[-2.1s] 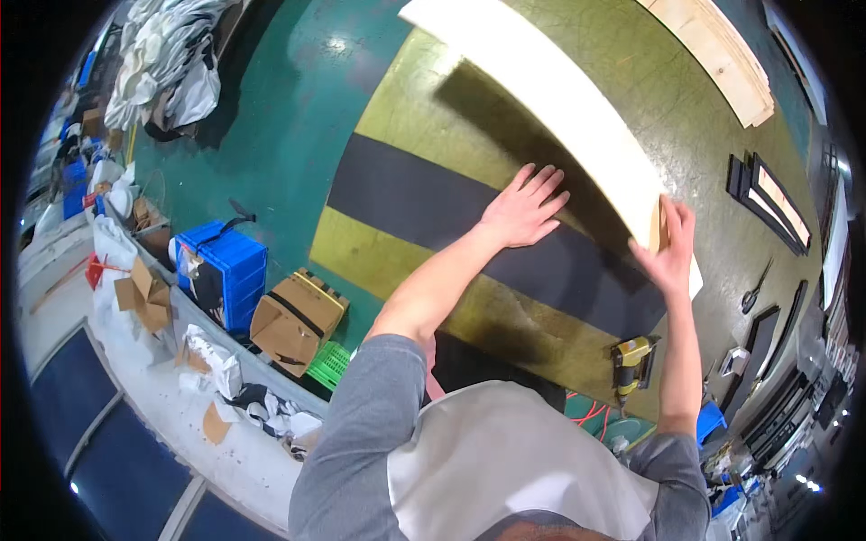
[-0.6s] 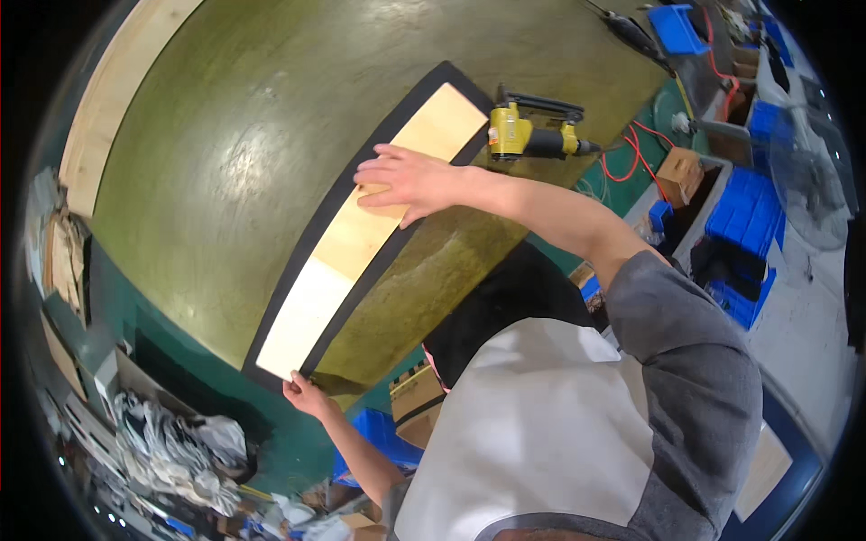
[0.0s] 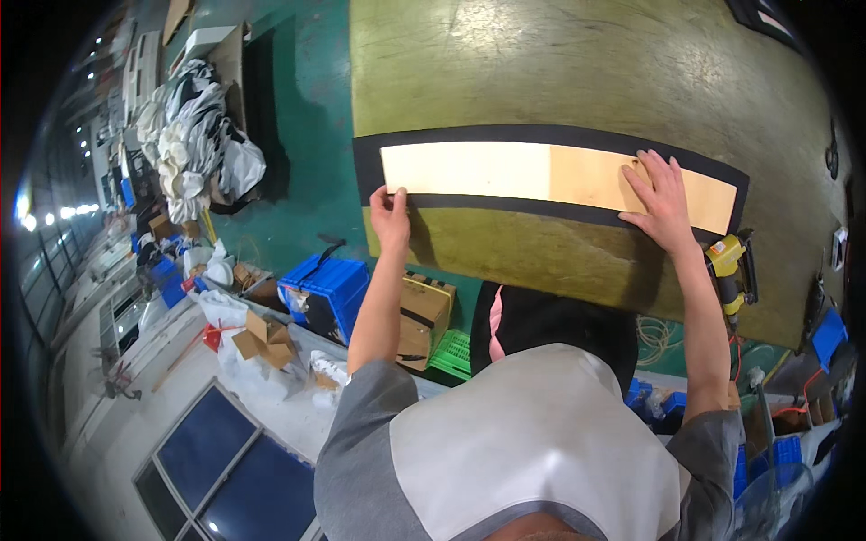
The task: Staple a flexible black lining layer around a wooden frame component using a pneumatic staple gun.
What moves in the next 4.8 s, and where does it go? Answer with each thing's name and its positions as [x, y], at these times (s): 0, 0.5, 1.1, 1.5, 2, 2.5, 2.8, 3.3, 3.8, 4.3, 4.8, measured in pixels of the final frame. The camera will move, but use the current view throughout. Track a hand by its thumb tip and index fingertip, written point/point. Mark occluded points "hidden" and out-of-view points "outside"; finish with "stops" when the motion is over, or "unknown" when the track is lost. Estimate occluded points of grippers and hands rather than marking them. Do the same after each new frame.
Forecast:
light wooden board: [568, 176] [549, 172] [568, 165] [559, 163] [561, 162] [555, 168] [551, 175] [547, 178] [576, 178] [584, 164] [643, 177]
black lining strip: [568, 137] [568, 137] [568, 133] [563, 132] [562, 133] [557, 138] [553, 142] [548, 143] [576, 139] [585, 135] [639, 142]
yellow pneumatic staple gun: [732, 270] [732, 270] [769, 279] [769, 274] [769, 274] [759, 262] [718, 269] [718, 225] [679, 216] [534, 187] [489, 173]
left hand: [401, 189]/[391, 187] [373, 186]/[361, 186] [661, 205]/[681, 195] [652, 201]/[674, 191] [662, 202]/[684, 191] [666, 207]/[688, 194] [673, 206]/[690, 194] [667, 207]/[677, 196] [414, 168]/[382, 164] [394, 170]/[387, 165] [464, 182]/[443, 163]
right hand: [628, 213]/[626, 167] [604, 216]/[613, 171] [728, 253]/[738, 243] [693, 214]/[704, 213] [673, 233]/[682, 217] [743, 283]/[764, 266] [702, 289]/[705, 277] [705, 247]/[711, 236] [667, 240]/[676, 223] [549, 216]/[551, 191] [498, 200]/[508, 182]

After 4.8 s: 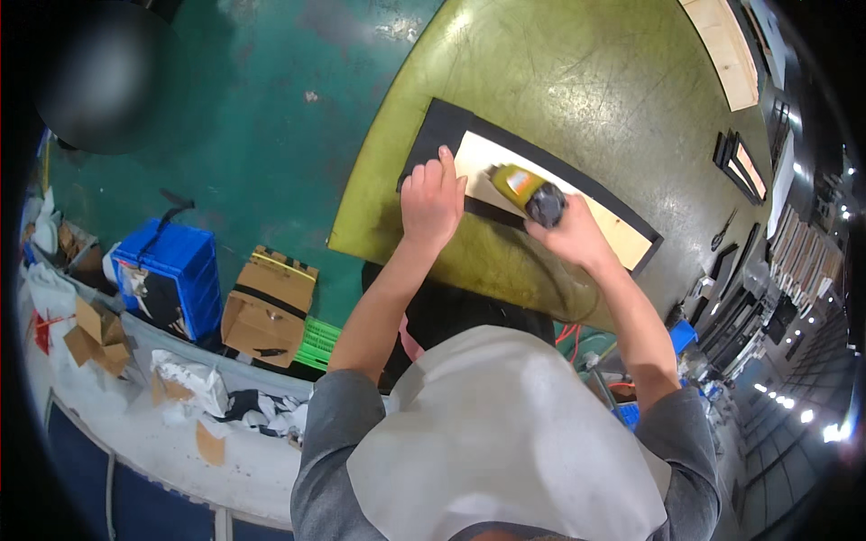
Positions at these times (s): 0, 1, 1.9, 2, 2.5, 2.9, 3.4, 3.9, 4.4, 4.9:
light wooden board: [593, 219] [541, 202] [523, 208] [526, 209] [522, 197] [498, 195] [480, 195] [494, 190] [562, 216] [569, 226]
black lining strip: [599, 193] [558, 174] [516, 233] [519, 234] [534, 179] [513, 173] [494, 171] [509, 165] [573, 193] [577, 202]
yellow pneumatic staple gun: [529, 195] [625, 247] [666, 279] [666, 279] [666, 279] [656, 268] [635, 269] [673, 238] [673, 226] [673, 226]
left hand: [459, 180]/[446, 152] [437, 218]/[439, 192] [621, 219]/[625, 212] [621, 223]/[621, 221] [601, 240]/[618, 229] [603, 246]/[619, 236] [612, 251]/[620, 244] [578, 241]/[588, 230] [410, 123]/[404, 111] [423, 162]/[429, 149]
right hand: [529, 224]/[533, 206] [609, 263]/[611, 261] [628, 236]/[631, 234] [620, 240]/[628, 233] [619, 256]/[629, 251] [640, 278]/[655, 272] [617, 280]/[614, 280] [660, 252]/[674, 241] [468, 133]/[471, 123] [452, 138]/[453, 136]

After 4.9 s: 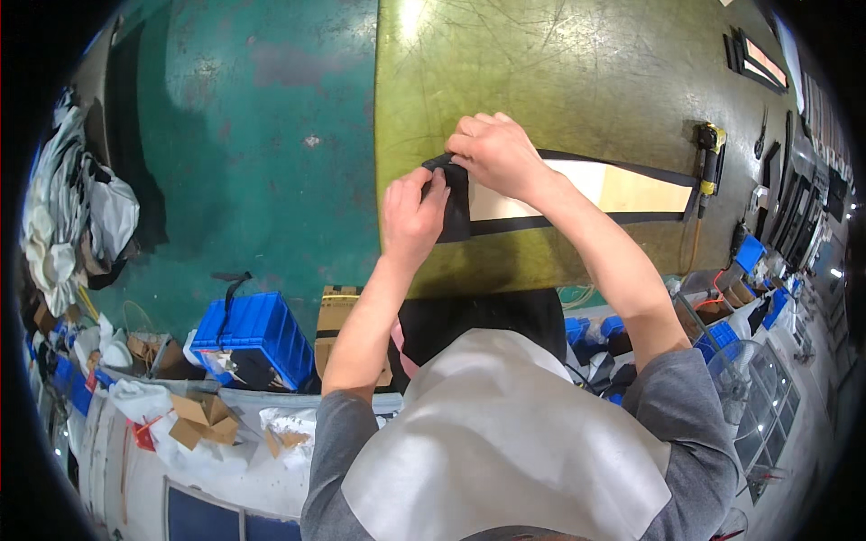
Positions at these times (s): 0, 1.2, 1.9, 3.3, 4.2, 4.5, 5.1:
light wooden board: [609, 187] [594, 183] [613, 188] [558, 188] [588, 191] [591, 188] [550, 186]
black lining strip: [609, 160] [599, 158] [617, 163] [564, 160] [593, 167] [596, 163] [557, 162]
yellow pneumatic staple gun: [709, 157] [716, 148] [509, 199] [621, 212] [558, 204] [660, 232] [677, 210]
left hand: [442, 186]/[442, 175] [414, 212]/[418, 175] [457, 213]/[456, 179] [543, 182]/[554, 160] [486, 215]/[493, 182] [562, 224]/[580, 189] [598, 212]/[615, 185]
right hand: [459, 154]/[459, 151] [700, 160]/[713, 150] [497, 223]/[498, 222] [578, 230]/[578, 228] [528, 229]/[532, 210] [616, 244]/[616, 244] [638, 224]/[634, 223]

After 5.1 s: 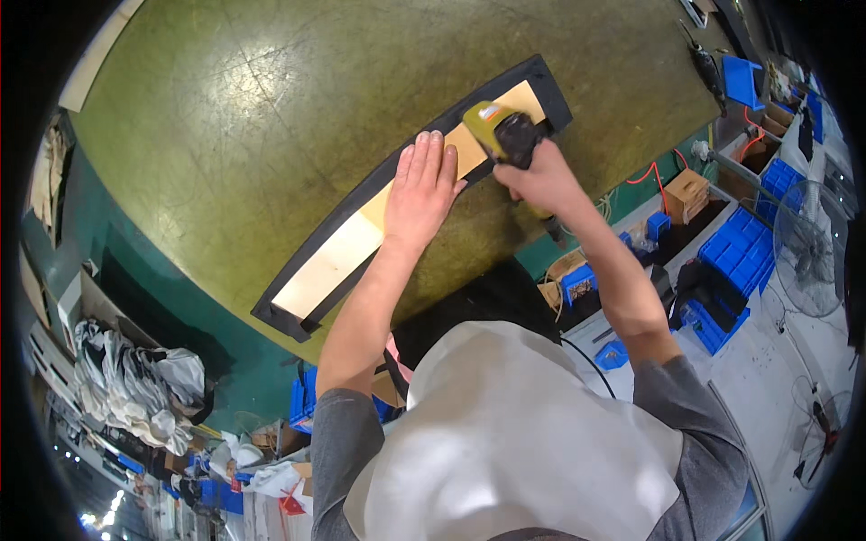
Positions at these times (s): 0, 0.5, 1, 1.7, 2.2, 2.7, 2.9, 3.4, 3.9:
light wooden board: [376, 214] [415, 182] [400, 186] [382, 192] stops
black lining strip: [365, 189] [399, 155] [386, 168] [360, 174] stops
yellow pneumatic staple gun: [505, 137] [483, 146] [458, 167] [553, 117] [551, 97] [560, 69] [554, 75] [567, 90] [554, 169]
strip of staples: hidden hidden hidden hidden outside [615, 62] hidden hidden hidden
left hand: [459, 186]/[449, 149] [418, 214]/[401, 182] [423, 207]/[425, 189] [602, 149]/[585, 121] [614, 123]/[594, 109] [636, 126]/[610, 90] [631, 122]/[604, 87] [616, 162]/[608, 146] [547, 238]/[523, 195]
right hand: [499, 174]/[505, 169] [467, 191]/[477, 188] [461, 219]/[464, 218] [673, 11]/[667, 6] [667, 5]/outside [643, 91]/[623, 68] [624, 102]/[606, 74] [590, 99]/[570, 119] [571, 176]/[556, 190]

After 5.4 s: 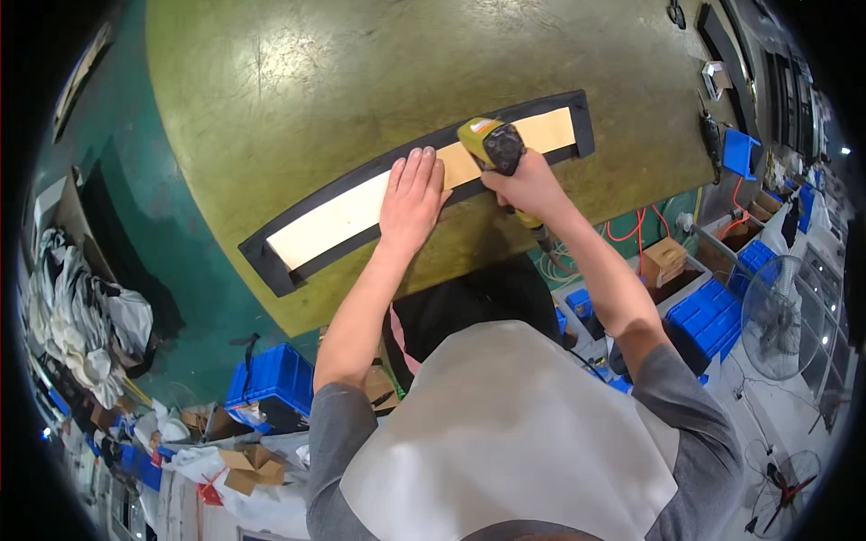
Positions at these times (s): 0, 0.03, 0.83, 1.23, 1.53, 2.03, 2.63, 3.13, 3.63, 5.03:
light wooden board: [447, 173] [447, 175] [424, 181] [339, 182] [328, 155] [394, 185] [398, 185] [401, 183] [430, 197] [523, 211]
black lining strip: [430, 141] [430, 143] [417, 153] [353, 160] [354, 153] [416, 204] [417, 202] [421, 201] [450, 224] [528, 177]
yellow pneumatic staple gun: [495, 149] [488, 152] [624, 92] stops
left hand: [445, 192]/[436, 161] [446, 192]/[438, 161] [404, 224]/[404, 214] [322, 199]/[321, 190] [319, 155]/[323, 159] [385, 178]/[362, 195] [386, 180]/[363, 192] [389, 179]/[366, 191] [387, 193]/[358, 208] [586, 155]/[599, 134]
right hand: [487, 177]/[493, 178] [481, 181]/[487, 181] [470, 155]/[469, 136] [402, 190]/[408, 178] [457, 177]/[458, 156] [589, 120]/[601, 98] [578, 129]/[594, 109] [582, 128]/[599, 108] [611, 127]/[612, 112] [596, 163]/[600, 147]

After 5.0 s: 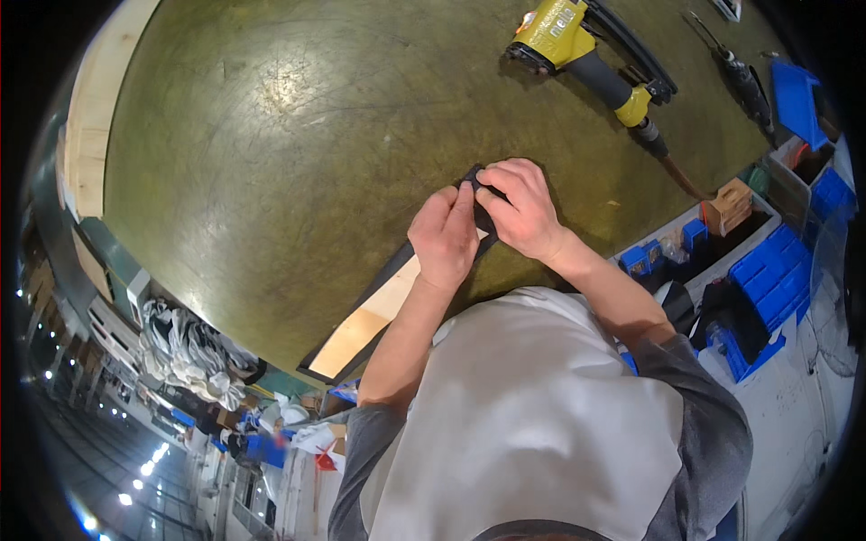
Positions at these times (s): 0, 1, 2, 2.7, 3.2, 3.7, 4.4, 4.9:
light wooden board: [379, 311] [383, 297] [401, 274] [358, 334] [360, 327] [365, 320] [395, 276] [416, 309]
black lining strip: [369, 291] [370, 282] [380, 257] [342, 320] [344, 311] [349, 307] [414, 295] [430, 330]
yellow pneumatic staple gun: [593, 61] [572, 178] [456, 162] [456, 162] [456, 162] [456, 162] [456, 163] [584, 181]
left hand: [468, 205]/[468, 182] [518, 194]/[513, 174] [321, 338]/[318, 336] [334, 345]/[325, 344] [370, 356]/[333, 338] [371, 347]/[335, 336] [360, 346]/[338, 341] [359, 347]/[339, 341]
right hand: [488, 206]/[479, 192] [565, 217]/[561, 203] [333, 321]/[322, 319] [333, 332]/[327, 332] [330, 326]/[324, 326] [337, 326]/[332, 326] [451, 174]/[433, 150] [548, 210]/[570, 166]

